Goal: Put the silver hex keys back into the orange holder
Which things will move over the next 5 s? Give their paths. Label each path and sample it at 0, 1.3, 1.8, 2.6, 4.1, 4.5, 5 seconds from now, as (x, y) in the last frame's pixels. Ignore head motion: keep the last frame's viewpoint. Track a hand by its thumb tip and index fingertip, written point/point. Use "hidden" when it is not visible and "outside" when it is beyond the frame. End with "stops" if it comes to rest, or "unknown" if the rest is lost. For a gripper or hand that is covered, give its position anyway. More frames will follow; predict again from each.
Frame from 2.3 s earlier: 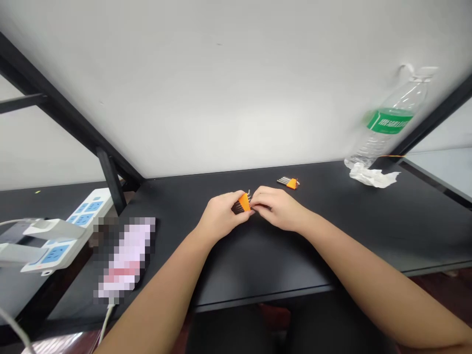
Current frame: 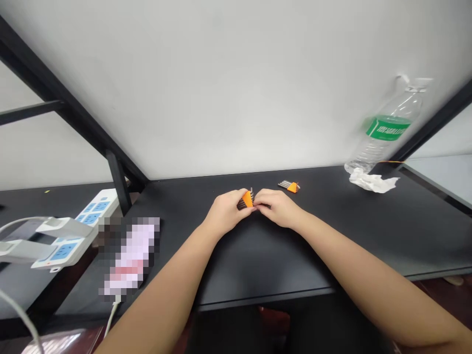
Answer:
orange holder with hex keys: (247, 199) (231, 195) (230, 194) stops
orange hex key holder: (293, 187) (247, 207) stops
left hand: (254, 208)/(250, 198) (199, 176)/(219, 177) (240, 195)/(240, 195) (251, 214)/(250, 216) (249, 211)/(250, 205) stops
right hand: (258, 206)/(254, 212) (251, 208)/(249, 210) (258, 209)/(252, 207) (266, 205)/(265, 202) (267, 214)/(268, 212) (260, 203)/(260, 207) (276, 215)/(272, 209)

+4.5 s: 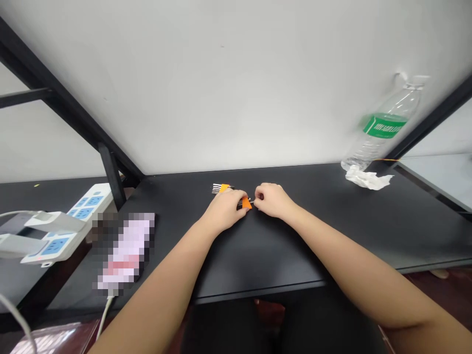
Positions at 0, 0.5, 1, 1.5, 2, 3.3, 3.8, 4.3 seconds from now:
right hand: (256, 199)/(257, 203) (272, 211)/(269, 206) (267, 207)/(264, 205) (259, 198)/(259, 201) (270, 213)/(265, 209) (266, 192)/(264, 197) (271, 206)/(271, 200) (267, 208)/(263, 198)

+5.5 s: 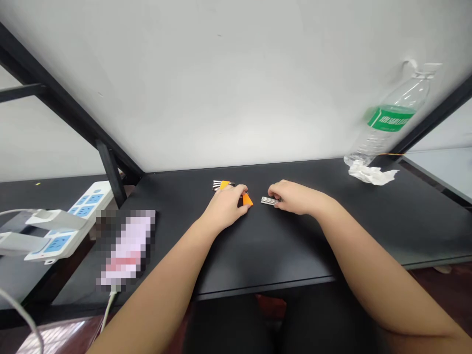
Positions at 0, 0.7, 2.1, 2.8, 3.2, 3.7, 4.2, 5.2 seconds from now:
left hand: (248, 204)/(248, 193) (250, 205)/(251, 195) (247, 207)/(249, 194) (247, 207)/(250, 194) (248, 206)/(256, 199) stops
right hand: (277, 205)/(272, 201) (254, 194)/(253, 198) (272, 197)/(270, 202) (278, 193)/(272, 193) (278, 191)/(275, 195) (274, 203)/(268, 195) (272, 199)/(265, 194) (271, 201)/(260, 196)

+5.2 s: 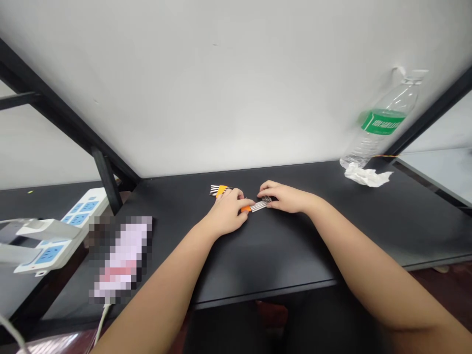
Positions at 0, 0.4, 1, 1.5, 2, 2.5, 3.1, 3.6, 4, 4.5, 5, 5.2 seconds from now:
orange hex key holder: (246, 208) (246, 208) (245, 209) (241, 210) (241, 210) (237, 206) (233, 196) (239, 196) (244, 198) (239, 195) (238, 193) (235, 192)
left hand: (246, 210)/(255, 205) (246, 214)/(247, 198) (244, 216)/(244, 203) (239, 218)/(241, 205) (241, 217)/(244, 202) (237, 212)/(244, 200) (239, 201)/(237, 193) (248, 203)/(242, 196) (252, 206)/(247, 196) (248, 200)/(243, 195) (245, 199)/(241, 194) (244, 197)/(238, 193)
right hand: (269, 205)/(258, 201) (258, 204)/(253, 203) (256, 203)/(247, 206) (266, 210)/(261, 204) (264, 204)/(267, 200) (273, 203)/(273, 206) (266, 199)/(264, 203) (261, 198)/(261, 204) (248, 208)/(252, 203) (269, 201)/(268, 204) (275, 204)/(275, 208) (267, 210)/(270, 212)

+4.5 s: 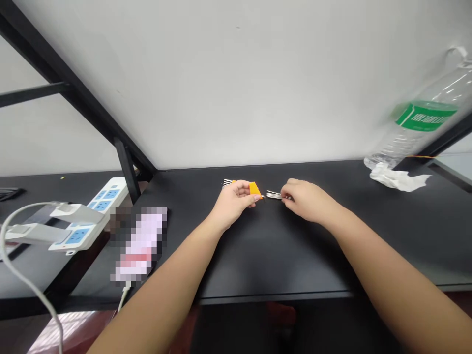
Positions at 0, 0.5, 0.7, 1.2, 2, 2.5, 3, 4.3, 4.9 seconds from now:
silver hex key: hidden (275, 206) (273, 209) (274, 203) (270, 193) (264, 195) (264, 199) hidden hidden
left hand: (264, 196)/(259, 190) (260, 194)/(256, 189) (259, 193)/(253, 188) (260, 194)/(253, 189) (267, 203)/(261, 196) (266, 195)/(255, 185) (263, 204)/(263, 180) (242, 177)/(243, 177) (253, 197)/(253, 182)
right hand: (285, 198)/(284, 202) (291, 202)/(290, 206) (282, 208)/(286, 210) (287, 208)/(288, 211) (276, 189)/(276, 192) (264, 196)/(266, 200) (263, 198)/(264, 203) (289, 196)/(288, 200) (286, 208)/(287, 209)

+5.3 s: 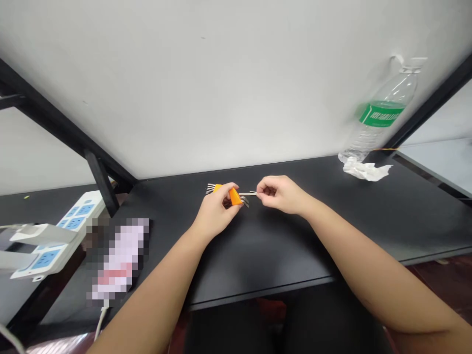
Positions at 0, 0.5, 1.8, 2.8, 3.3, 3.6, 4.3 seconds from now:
silver hex key: hidden hidden (260, 199) (249, 194) (249, 197) hidden hidden
right hand: (261, 197)/(261, 198) (252, 197)/(255, 199) (271, 202)/(271, 204) (263, 195)/(260, 201) (254, 197)/(248, 197) (266, 192)/(259, 192) (270, 195)/(269, 197)

